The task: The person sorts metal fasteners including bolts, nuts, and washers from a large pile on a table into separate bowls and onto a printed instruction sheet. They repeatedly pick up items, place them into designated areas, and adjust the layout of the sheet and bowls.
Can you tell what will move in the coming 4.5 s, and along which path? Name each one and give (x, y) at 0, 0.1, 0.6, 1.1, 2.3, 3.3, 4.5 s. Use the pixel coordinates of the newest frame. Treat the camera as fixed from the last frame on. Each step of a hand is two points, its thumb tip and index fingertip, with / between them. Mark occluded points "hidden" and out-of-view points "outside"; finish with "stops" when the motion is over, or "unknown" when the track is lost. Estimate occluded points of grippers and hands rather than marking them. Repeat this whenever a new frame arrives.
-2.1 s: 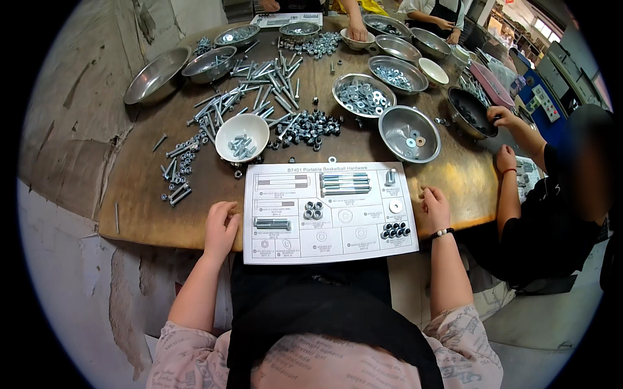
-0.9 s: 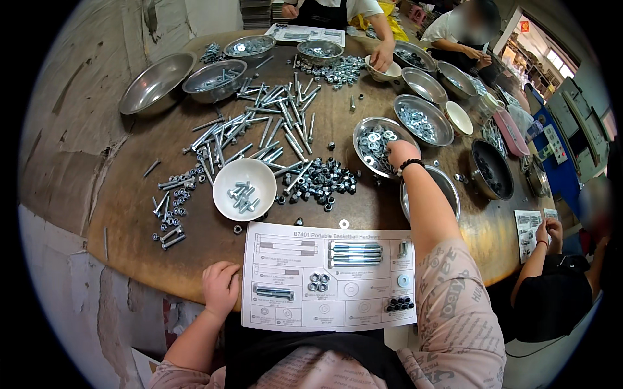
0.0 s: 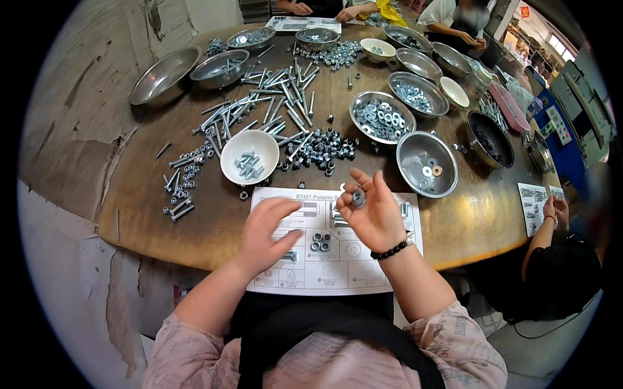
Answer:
stack of steel washers: (357, 198) (349, 217) (341, 247) (363, 263) (367, 269) stops
left hand: (296, 233)/(296, 206) (328, 243)/(334, 207) (333, 261)/(343, 240) (359, 269)/(369, 258) (227, 202)/(219, 187) (231, 224)/(222, 205) (232, 232)/(227, 212)
right hand: (378, 172)/(353, 173) (374, 187)/(342, 191) (381, 215)/(336, 209) (456, 238)/(441, 227) (435, 116)/(423, 119) (408, 69)/(401, 74) (381, 71)/(387, 63)

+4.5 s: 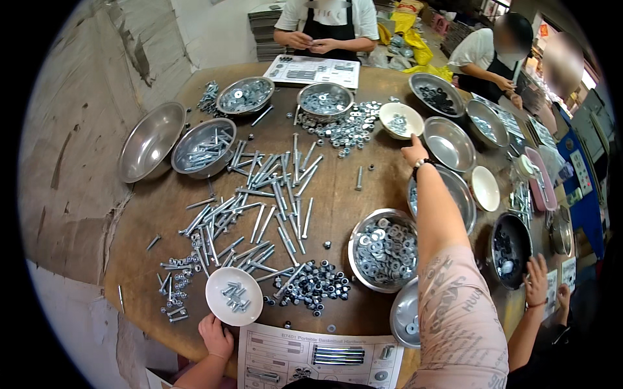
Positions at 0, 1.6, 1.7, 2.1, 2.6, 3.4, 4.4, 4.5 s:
cream bowl of nuts: (401, 121) (400, 140) (398, 141) (379, 165) (342, 279) (326, 310) (365, 192) (371, 172)
handful of silver nuts: hidden hidden hidden hidden hidden (302, 304) (281, 294) (257, 301)
left hand: (226, 330)/(220, 315) (226, 330)/(222, 317) (227, 331)/(222, 318) (221, 328)/(211, 312) (278, 280)/(298, 258) (281, 284)/(296, 267) (276, 273)/(283, 266) (250, 281)/(255, 275)
right hand: (403, 149)/(412, 135) (406, 153)/(404, 156) (405, 153)/(403, 155) (406, 167)/(405, 167) (370, 273)/(380, 266) (364, 300)/(372, 293) (405, 197)/(398, 202) (402, 182)/(396, 185)

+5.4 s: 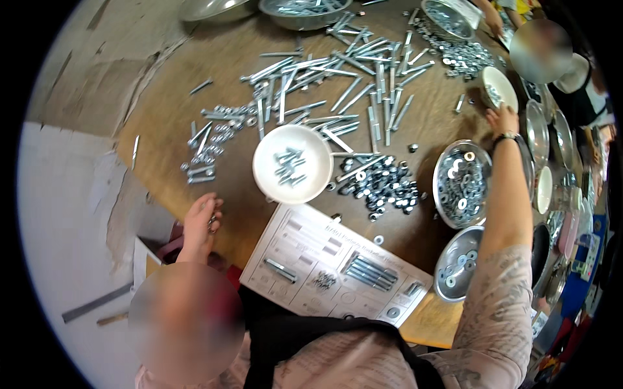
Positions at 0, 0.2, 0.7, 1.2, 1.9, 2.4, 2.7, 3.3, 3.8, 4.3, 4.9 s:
printed hardware sheet: (336, 271) (336, 271) (336, 271) (336, 271) (336, 271) (336, 271) (336, 271) (336, 271) (359, 292) (420, 318) (455, 312)
handful of silver nuts: (213, 219) (221, 216) (224, 213) (228, 210) (222, 207) stops
left hand: (211, 200)/(214, 194) (230, 214)/(226, 207) (246, 216)/(246, 190) (234, 209)/(233, 195) (266, 265)/(272, 261) (239, 288)/(249, 290) (254, 264)/(262, 253) (249, 229)/(260, 217) (272, 246)/(283, 236) (369, 305)/(378, 294) (392, 332)/(406, 320)
right hand: (501, 100)/(501, 103) (518, 115)/(515, 107) (498, 271)/(502, 253) (436, 336)/(442, 323) (413, 346)/(418, 335) (411, 339)/(414, 329) (408, 333)/(412, 324) (391, 334)/(396, 325) (399, 343)/(403, 336) (426, 349)/(426, 345) (436, 338)/(440, 331)

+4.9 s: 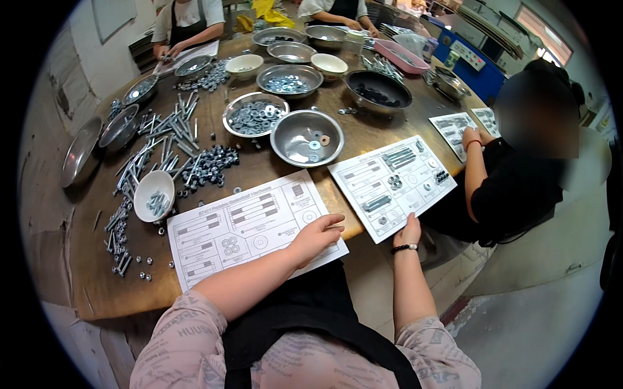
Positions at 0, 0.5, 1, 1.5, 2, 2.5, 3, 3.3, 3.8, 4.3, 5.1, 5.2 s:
second printed hardware sheet: (253, 230) (251, 240) (249, 242) (245, 240) (252, 240) stops
short silver bolt: hidden hidden hidden hidden hidden hidden (158, 199) (206, 197) (300, 193) (307, 187) (300, 188) (300, 188)
short silver bolt: hidden hidden hidden hidden hidden hidden hidden hidden (232, 218) (297, 192) stops
left hand: (340, 234)/(342, 219) (202, 258)/(201, 244) (189, 259)/(183, 241) (182, 254)/(181, 240) (162, 246)/(154, 231) (162, 213)/(166, 206) (157, 206)/(161, 197) (214, 255)/(216, 247) (237, 225)/(235, 216) (299, 200)/(297, 191) (283, 201)/(281, 189) (256, 197)/(255, 185)
right hand: (412, 212)/(408, 206) (399, 226)/(406, 214) (352, 198)/(348, 194) (356, 196)/(349, 196) (348, 204)/(342, 200) (353, 203)/(348, 199) (290, 208)/(284, 202) (224, 234)/(218, 251) (306, 197)/(306, 190) (310, 193)/(314, 185) (307, 179)/(307, 174) (291, 180)/(290, 174)

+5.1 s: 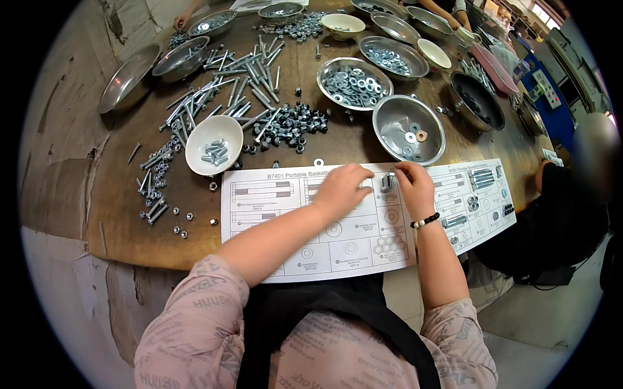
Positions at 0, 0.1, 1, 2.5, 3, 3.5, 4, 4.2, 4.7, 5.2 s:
pair of black cap nuts: hidden hidden (284, 153) (310, 164) (382, 241) (383, 248) stops
pair of black cap nuts: hidden hidden (327, 130) (372, 181) (401, 243) stops
pair of black cap nuts: hidden hidden hidden hidden hidden hidden hidden (301, 148) (307, 149) (367, 204)
pair of black cap nuts: hidden hidden hidden hidden hidden hidden hidden (315, 129) (335, 134) (409, 221)
left hand: (367, 189)/(367, 175) (338, 176)/(339, 162) (286, 159)/(284, 154) (311, 171)/(311, 161) (376, 242)/(384, 236) (373, 240)/(383, 234) (288, 147)/(293, 138) (298, 148)/(305, 138) (308, 158)/(307, 146) (365, 210)/(369, 201)
right hand: (397, 173)/(398, 167) (382, 169)/(383, 163) (332, 134)/(329, 127) (372, 188)/(369, 177) (402, 250)/(400, 240) (405, 242)/(403, 230) (333, 150)/(330, 142) (317, 135)/(315, 127) (336, 138)/(329, 131) (409, 226)/(405, 218)

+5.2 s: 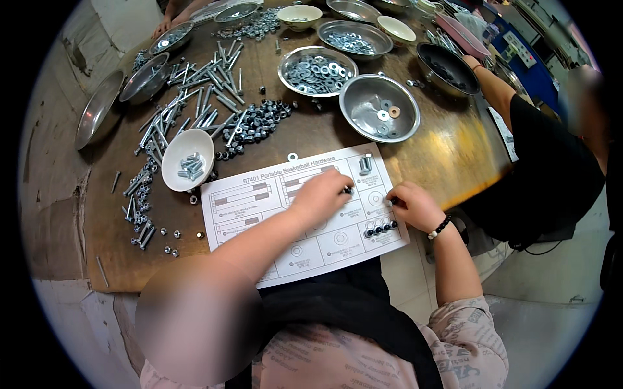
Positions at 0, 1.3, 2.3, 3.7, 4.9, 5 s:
pair of black cap nuts: (348, 190) (374, 223) (374, 223) (374, 223) hidden hidden
pair of black cap nuts: (393, 200) (385, 218) (385, 218) (385, 218) hidden hidden
large flat washer: hidden (382, 115) (381, 114) (369, 204) (356, 206) (356, 206)
left hand: (347, 197)/(349, 187) (202, 216)/(204, 208) (195, 233)/(197, 226) (193, 231)/(192, 221) (134, 207)/(131, 208) (131, 204)/(128, 206)
right hand: (395, 205)/(390, 198) (391, 114)/(384, 113) (388, 131)/(385, 118) (375, 197)/(375, 183) (296, 231)/(294, 222) (287, 232)/(285, 224)

